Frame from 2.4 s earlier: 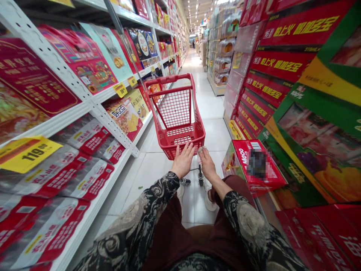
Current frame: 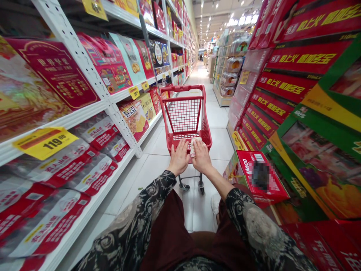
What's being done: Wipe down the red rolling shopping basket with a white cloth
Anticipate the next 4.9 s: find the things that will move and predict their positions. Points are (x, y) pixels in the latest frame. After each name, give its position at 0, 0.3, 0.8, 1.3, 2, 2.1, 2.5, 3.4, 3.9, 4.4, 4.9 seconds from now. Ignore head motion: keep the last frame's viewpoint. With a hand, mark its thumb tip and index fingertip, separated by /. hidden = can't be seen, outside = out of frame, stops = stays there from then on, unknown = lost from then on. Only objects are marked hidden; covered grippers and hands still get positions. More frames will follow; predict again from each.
red rolling shopping basket: (186, 126) (187, 126) (189, 125) (189, 126) (195, 126) (196, 125) (201, 125) (199, 123) stops
white cloth: (195, 146) (203, 150) (184, 149) (201, 148) (187, 150) (187, 149) (213, 148) (206, 149) (200, 148) (198, 151) (208, 139)
left hand: (187, 154)/(188, 142) (203, 153)/(204, 142) (182, 154)/(184, 146) (198, 151)/(201, 145) (182, 152)/(186, 146) (184, 151)/(187, 145) (211, 153)/(214, 146) (202, 154)/(205, 147) (199, 151)/(201, 146) (194, 154)/(199, 147) (207, 150)/(207, 136)
right hand: (193, 157)/(193, 142) (204, 160)/(203, 142) (205, 150)/(203, 139) (205, 150)/(205, 139) (209, 149)/(208, 141) (210, 149)/(210, 141) (215, 150)/(215, 139) (213, 147)/(212, 136) (213, 145)/(213, 137) (214, 145)/(214, 137) (205, 142)/(209, 132)

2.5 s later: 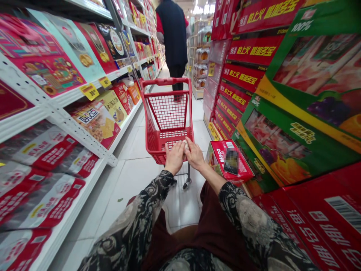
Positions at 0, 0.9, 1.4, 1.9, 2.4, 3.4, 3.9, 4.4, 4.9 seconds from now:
red rolling shopping basket: (169, 123) (166, 122) (165, 122) (164, 122) (162, 122) (161, 123) (162, 121) (161, 121) (167, 123)
white cloth: (184, 146) (178, 148) (171, 148) (170, 151) (177, 138) (182, 139) (190, 134) (176, 138) (176, 143)
left hand: (183, 151)/(185, 143) (174, 153)/(177, 146) (171, 151)/(173, 145) (166, 155)/(170, 146) (177, 150)/(176, 135) (152, 150)/(144, 140) (158, 146)/(149, 138) unknown
right hand: (185, 148)/(185, 136) (183, 145)/(181, 134) (183, 143)/(183, 134) (185, 143)/(184, 134) (174, 142)/(177, 130) (186, 146)/(181, 138) (191, 140)/(187, 133) (178, 140)/(175, 137) (180, 148)/(176, 141)

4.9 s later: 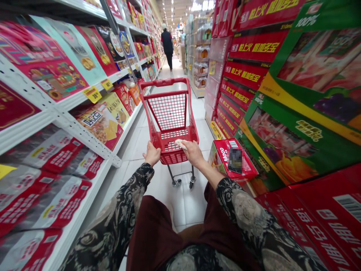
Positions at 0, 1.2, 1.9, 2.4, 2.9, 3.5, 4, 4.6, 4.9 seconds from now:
red rolling shopping basket: (170, 123) (178, 125) (176, 127) (171, 127) stops
white cloth: (180, 143) (173, 156) (183, 166) (190, 157) (189, 162) (184, 165) (174, 163) (179, 164) (192, 141)
left hand: (158, 148)/(152, 139) (163, 153)/(162, 142) (185, 166)/(184, 163) (180, 162)/(181, 154) (169, 166)/(170, 150) (161, 166)/(164, 150) (158, 166)/(160, 150) (161, 165)/(164, 149) (162, 164)/(165, 149)
right hand: (184, 148)/(180, 141) (176, 163)/(169, 160) (187, 166)/(185, 162) (192, 165)/(189, 154) (193, 168)/(187, 161) (187, 171)/(181, 165) (175, 170)/(170, 165) (179, 170)/(174, 165) (193, 151)/(190, 142)

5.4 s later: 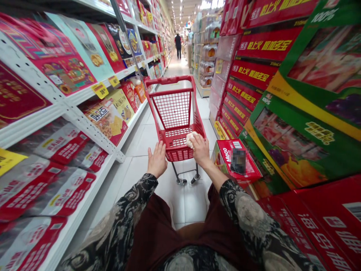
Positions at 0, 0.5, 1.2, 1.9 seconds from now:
left hand: (164, 159)/(167, 144) (166, 160)/(170, 145) (171, 158)/(175, 145) (178, 157)/(181, 144)

